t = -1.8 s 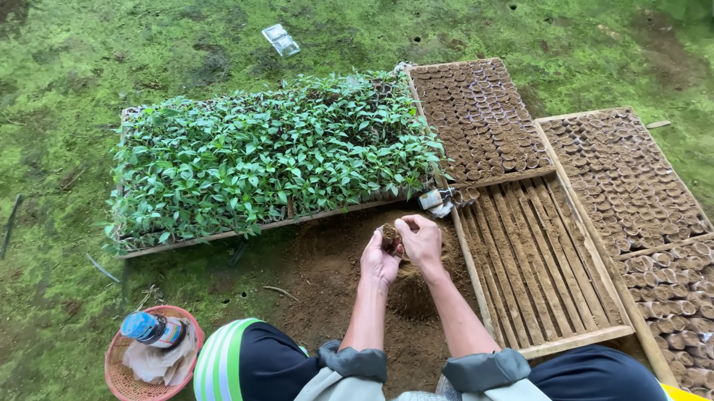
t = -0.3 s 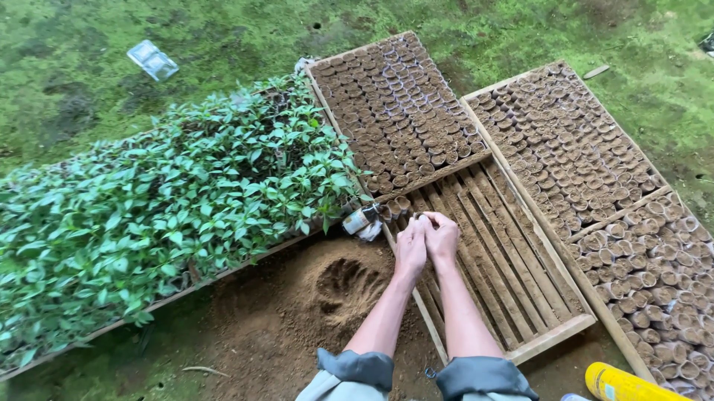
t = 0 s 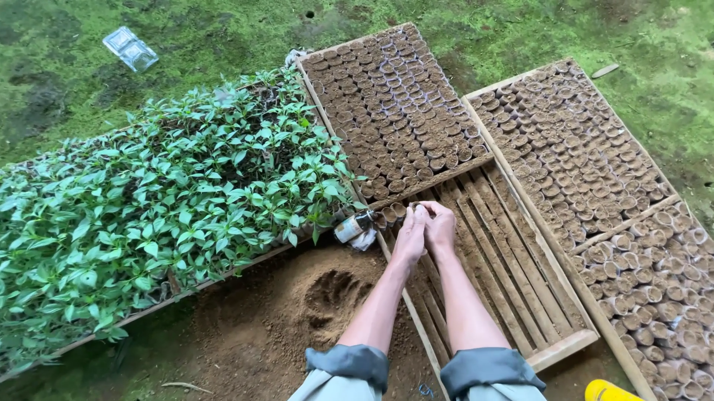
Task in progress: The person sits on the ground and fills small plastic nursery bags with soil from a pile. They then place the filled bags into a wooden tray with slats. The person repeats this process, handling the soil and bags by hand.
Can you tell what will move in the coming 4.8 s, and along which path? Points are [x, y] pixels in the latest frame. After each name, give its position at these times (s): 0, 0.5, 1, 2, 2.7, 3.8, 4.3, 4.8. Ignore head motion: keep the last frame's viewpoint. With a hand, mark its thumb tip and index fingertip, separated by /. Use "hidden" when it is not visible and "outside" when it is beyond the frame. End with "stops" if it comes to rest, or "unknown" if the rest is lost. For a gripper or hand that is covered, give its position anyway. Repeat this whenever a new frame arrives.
small translucent plastic nursery bag: hidden hidden hidden hidden [361, 247] [333, 305] [333, 315] [336, 322]
left hand: [420, 207]/[411, 207] [408, 216]/[406, 214] [395, 241]/[399, 244] [332, 307]/[337, 299] [322, 307]/[327, 299] [326, 302]/[334, 307] [319, 304]/[333, 310] [329, 315]/[327, 305]
right hand: [417, 207]/[415, 204] [408, 201]/[408, 198] [401, 203]/[414, 199] [360, 241]/[360, 242] [357, 246]/[356, 246] [363, 289]/[363, 291] [333, 318]/[333, 317] [329, 323]/[338, 336]

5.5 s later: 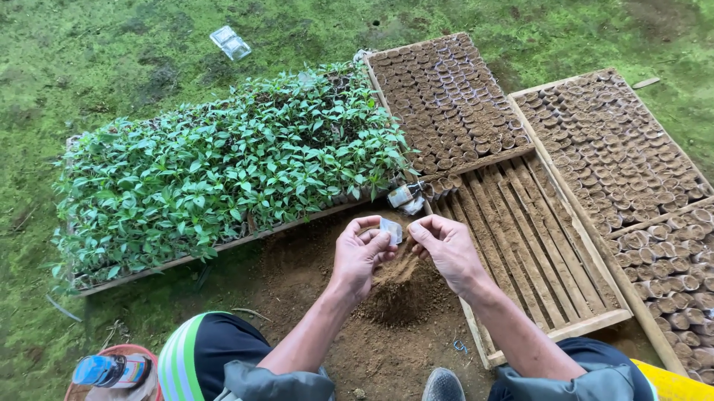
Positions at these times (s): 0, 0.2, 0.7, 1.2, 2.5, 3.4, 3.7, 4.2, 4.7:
small translucent plastic nursery bag: [390, 231] [397, 233] [399, 233] [394, 235] [396, 236] [390, 246] [377, 243] [369, 248] [366, 246]
left hand: [387, 233]/[378, 219] [393, 234]/[384, 221] [394, 240]/[389, 238] [394, 243]/[396, 248] [390, 241]/[392, 245] [380, 234]/[387, 235] [365, 232]/[370, 234] [358, 241]/[361, 243] [352, 241]/[358, 243]
right hand: [409, 223]/[407, 230] [402, 231]/[402, 234] [407, 231]/[406, 238] [397, 237]/[396, 246] [401, 234]/[398, 236] [381, 247]/[392, 242] [398, 231]/[404, 230] [396, 269]/[401, 258] [387, 243]/[386, 239]

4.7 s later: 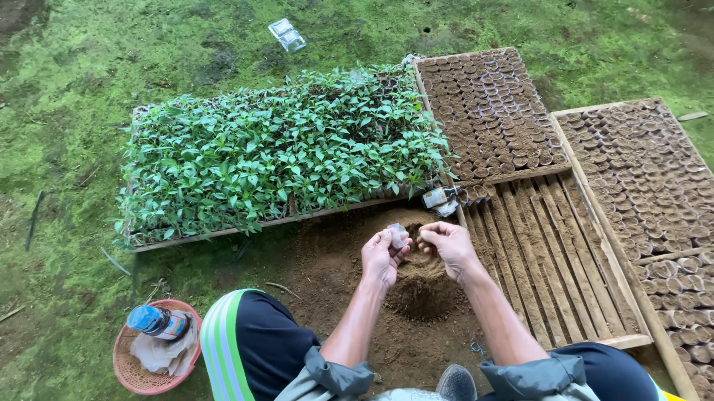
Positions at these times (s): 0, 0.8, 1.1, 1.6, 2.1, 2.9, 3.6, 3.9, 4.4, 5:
left hand: [384, 229]/[390, 232] [396, 232]/[402, 235] [397, 231]/[403, 235] [398, 232]/[403, 235] [399, 233]/[403, 236] [389, 233]/[395, 231] [380, 228]/[390, 225] [380, 227]/[391, 224] [393, 231]/[399, 229] [394, 235]/[399, 231]
right hand: [421, 234]/[420, 230] [425, 236]/[418, 228] [426, 237]/[417, 229] [425, 239]/[412, 234] [414, 248]/[419, 251] [421, 226]/[423, 231] [411, 262]/[410, 260] [413, 230]/[415, 231] [404, 238]/[407, 246] [413, 236]/[413, 233]

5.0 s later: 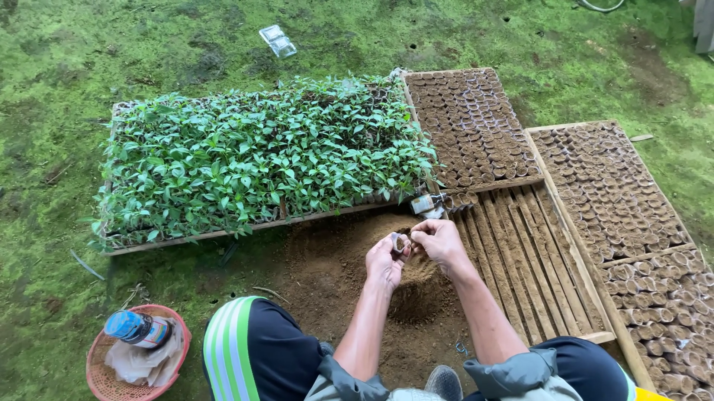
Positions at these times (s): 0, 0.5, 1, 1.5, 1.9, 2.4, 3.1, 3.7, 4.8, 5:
right hand: [413, 235]/[412, 233] [413, 235]/[409, 229] [413, 237]/[406, 233] [409, 241]/[407, 245] [407, 238]/[405, 236] [420, 246]/[403, 242] [409, 257]/[409, 254] [405, 268]/[404, 254] [409, 226]/[405, 220] [404, 229]/[398, 223]

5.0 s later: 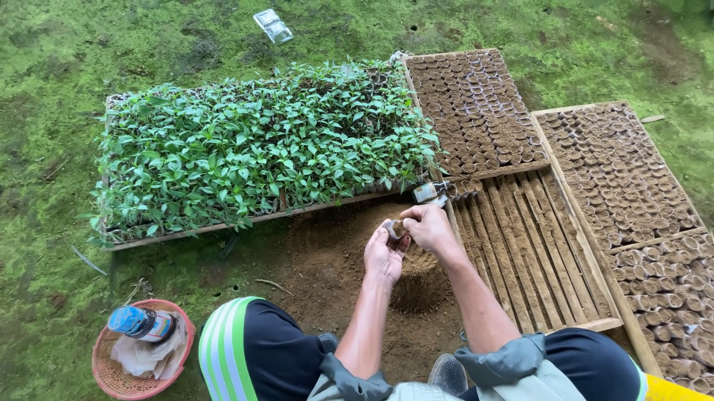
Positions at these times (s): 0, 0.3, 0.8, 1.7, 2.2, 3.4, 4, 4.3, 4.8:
right hand: [403, 224]/[397, 218] [403, 223]/[395, 218] [400, 236]/[389, 229] [400, 258]/[398, 254] [405, 216]/[404, 209] [390, 224]/[394, 217] [400, 263]/[401, 252] [405, 255]/[403, 249] [391, 220]/[388, 214]

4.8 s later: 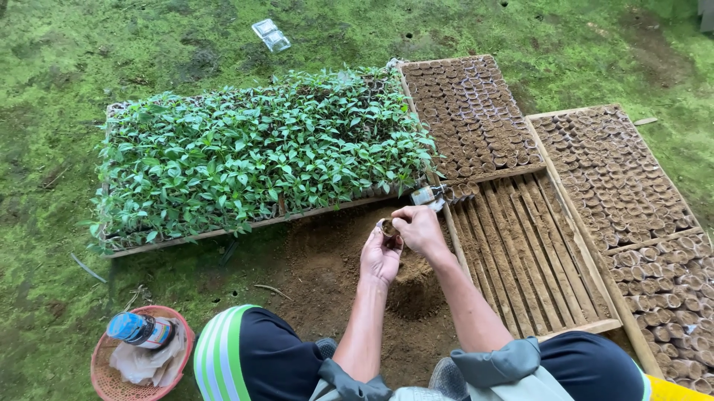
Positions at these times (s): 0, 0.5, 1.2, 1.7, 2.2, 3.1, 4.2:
small translucent plastic nursery bag: [388, 229] [389, 230] [386, 234] [382, 234] [384, 235] [385, 243] [479, 200]
left hand: [377, 227]/[382, 221] [381, 225]/[385, 219] [376, 228]/[381, 224] [371, 232]/[377, 230] [373, 230]/[378, 226] [380, 226]/[386, 222] [478, 201]/[470, 203]
right hand: [393, 223]/[389, 217] [387, 224]/[391, 221] [399, 223]/[397, 225] [398, 268]/[396, 266] [386, 227]/[386, 220] [386, 234]/[386, 230] [481, 200]/[481, 195]

